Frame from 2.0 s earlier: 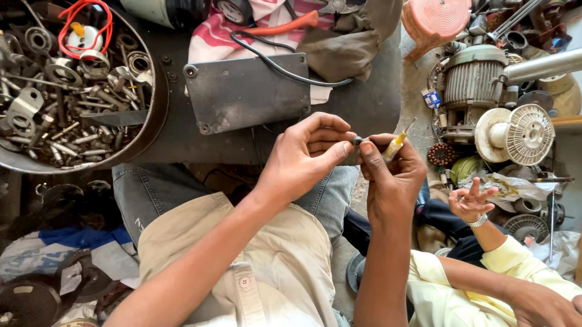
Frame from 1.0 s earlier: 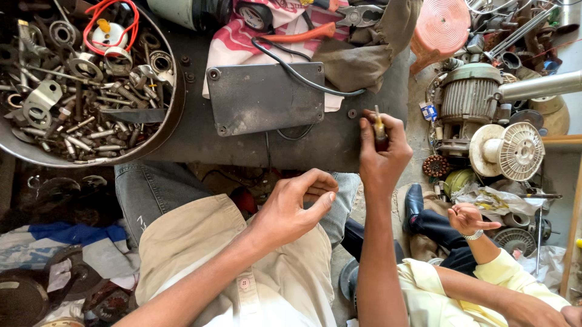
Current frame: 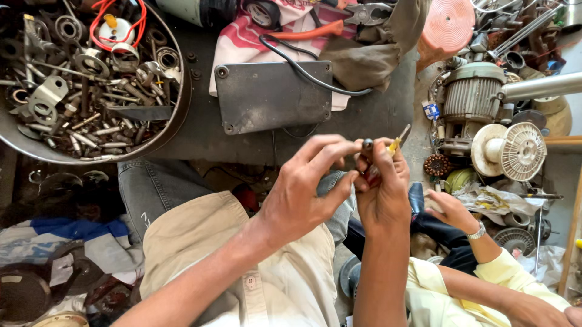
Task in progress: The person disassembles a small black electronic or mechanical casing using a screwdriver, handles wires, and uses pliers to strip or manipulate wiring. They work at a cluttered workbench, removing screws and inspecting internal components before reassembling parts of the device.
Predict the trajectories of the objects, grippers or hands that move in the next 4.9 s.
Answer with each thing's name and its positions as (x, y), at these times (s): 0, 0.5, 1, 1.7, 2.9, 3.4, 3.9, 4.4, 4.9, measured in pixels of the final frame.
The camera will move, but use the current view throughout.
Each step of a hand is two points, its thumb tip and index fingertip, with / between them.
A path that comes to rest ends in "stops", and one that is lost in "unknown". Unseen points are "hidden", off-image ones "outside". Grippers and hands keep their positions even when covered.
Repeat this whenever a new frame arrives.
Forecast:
yellow-handled tester screwdriver: (394, 147) (375, 177) (361, 196) (370, 198) (354, 193) (339, 192) (322, 201) (349, 151) (335, 142)
small black rubber foot with screw: (367, 144) (338, 168) (330, 177) (327, 182) (318, 190) (309, 188) (302, 181) (338, 122) (330, 112)
left hand: (352, 179)/(355, 146) (332, 180)/(327, 157) (319, 189)/(318, 168) (316, 196)/(315, 171) (306, 203)/(313, 183) (295, 199)/(303, 180) (291, 188)/(300, 171) (322, 136)/(330, 110) (318, 126)/(320, 109)
right hand: (382, 145)/(376, 143) (349, 171)/(354, 164) (333, 182)/(345, 169) (333, 191)/(345, 180) (319, 202)/(325, 181) (313, 198)/(315, 178) (310, 201)/(308, 180) (337, 132)/(344, 123) (330, 125)/(335, 115)

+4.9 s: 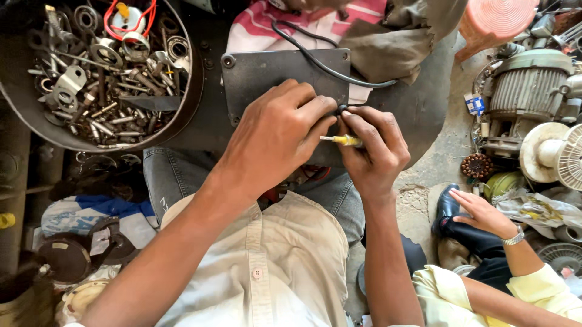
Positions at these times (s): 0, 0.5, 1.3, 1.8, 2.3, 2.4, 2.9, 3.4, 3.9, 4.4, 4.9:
yellow-handled tester screwdriver: (346, 141) (347, 137) (364, 123) (369, 133) (358, 129) (355, 128) (343, 116) (339, 121) (341, 118) stops
left hand: (327, 125)/(329, 107) (328, 124)/(338, 101) (337, 112)/(335, 98) (335, 112)/(341, 96) (331, 111)/(336, 97) (331, 110)/(336, 95) (326, 112)/(331, 97) (325, 111)/(329, 98) (325, 112)/(329, 95) (326, 112)/(324, 104) (330, 111)/(325, 105)
right hand: (342, 122)/(348, 112) (343, 123)/(347, 108) (353, 123)/(371, 111) (370, 142)/(380, 134) (359, 140)/(365, 123) (355, 140)/(361, 123) (343, 126)/(356, 119) (345, 134)/(339, 115) (336, 124)/(348, 116) (341, 125)/(361, 114) (345, 135)/(355, 107)

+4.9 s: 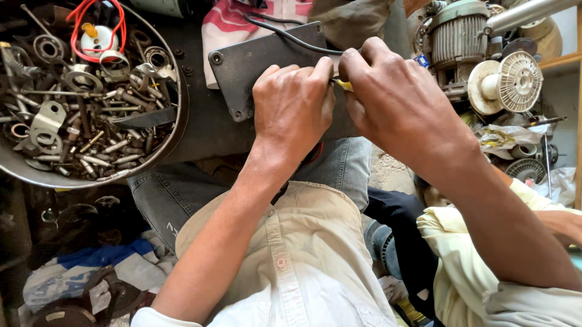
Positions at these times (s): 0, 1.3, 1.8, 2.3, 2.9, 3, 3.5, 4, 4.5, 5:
yellow-handled tester screwdriver: (346, 85) (347, 84) (346, 85) (339, 79) (346, 84) (348, 84) (339, 81) stops
right hand: (351, 102)/(354, 73) (342, 91)/(356, 74) (349, 95)/(348, 71) (363, 94)/(336, 75) (362, 93)/(342, 76) (362, 92)/(343, 77) (364, 95)/(339, 78) (363, 97)/(343, 82) (362, 102)/(343, 77) (346, 92)/(359, 83)

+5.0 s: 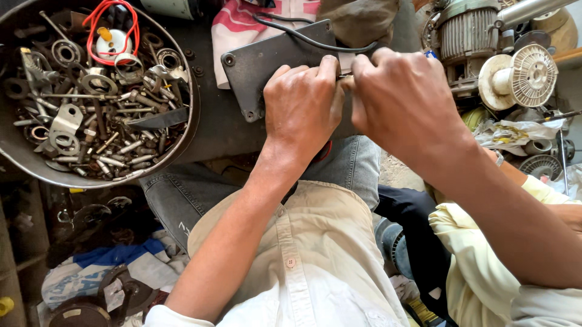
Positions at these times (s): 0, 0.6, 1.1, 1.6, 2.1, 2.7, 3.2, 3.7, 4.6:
left hand: (336, 84)/(328, 82) (336, 84)/(328, 79) (340, 83)/(329, 81) (339, 84)/(329, 81) (332, 89)/(327, 83) (336, 84)/(331, 80) (338, 81)/(330, 83) (335, 80)/(329, 76) (310, 88)/(317, 36)
right hand: (357, 90)/(370, 80) (366, 90)/(360, 74) (350, 82)/(371, 82) (371, 96)/(368, 83) (364, 104)/(373, 89) (367, 100)/(370, 82) (374, 106)/(361, 83) (352, 78)/(362, 72) (354, 77)/(360, 72)

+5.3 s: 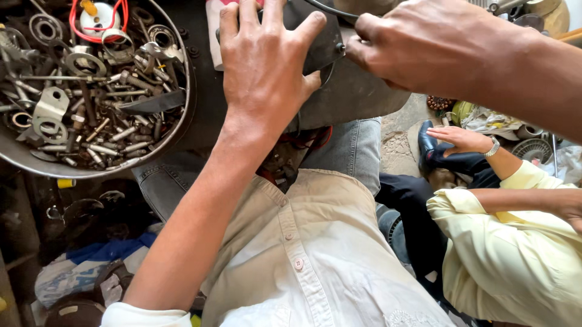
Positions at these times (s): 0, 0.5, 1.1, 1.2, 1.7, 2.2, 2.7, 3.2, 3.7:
yellow-handled tester screwdriver: (348, 49) (350, 48) (350, 42) (355, 40) (352, 44) (346, 47) (369, 37) (413, 42) (394, 59)
left hand: (313, 70)/(315, 16) (313, 75)/(313, 13) (314, 72)/(308, 13) (312, 72)/(308, 11) (302, 57)/(311, 13) (308, 71)/(314, 17) (311, 61)/(305, 7) (312, 83)/(322, 20) (343, 71)/(346, 15)
right hand: (386, 68)/(359, 43) (389, 62)/(366, 43) (406, 74)/(362, 31) (402, 75)/(351, 34) (357, 46)/(365, 42) (387, 62)/(351, 32) (353, 40)/(354, 34) (398, 44)/(423, 20) (391, 65)/(392, 50)

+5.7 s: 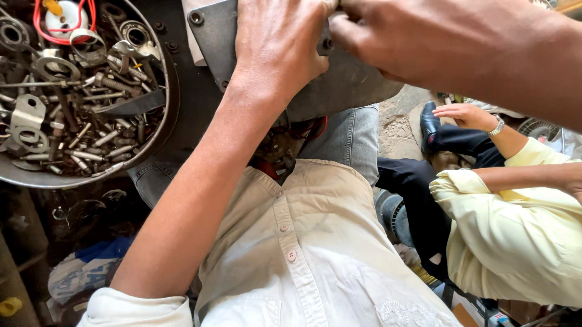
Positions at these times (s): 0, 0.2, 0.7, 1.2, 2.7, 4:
yellow-handled tester screwdriver: hidden hidden (351, 38) (336, 50) (357, 41) (376, 31)
left hand: (314, 52)/(324, 8) (312, 46)/(319, 6) (322, 46)/(328, 12) (310, 46)/(320, 9) (315, 54)/outside (302, 68)/outside

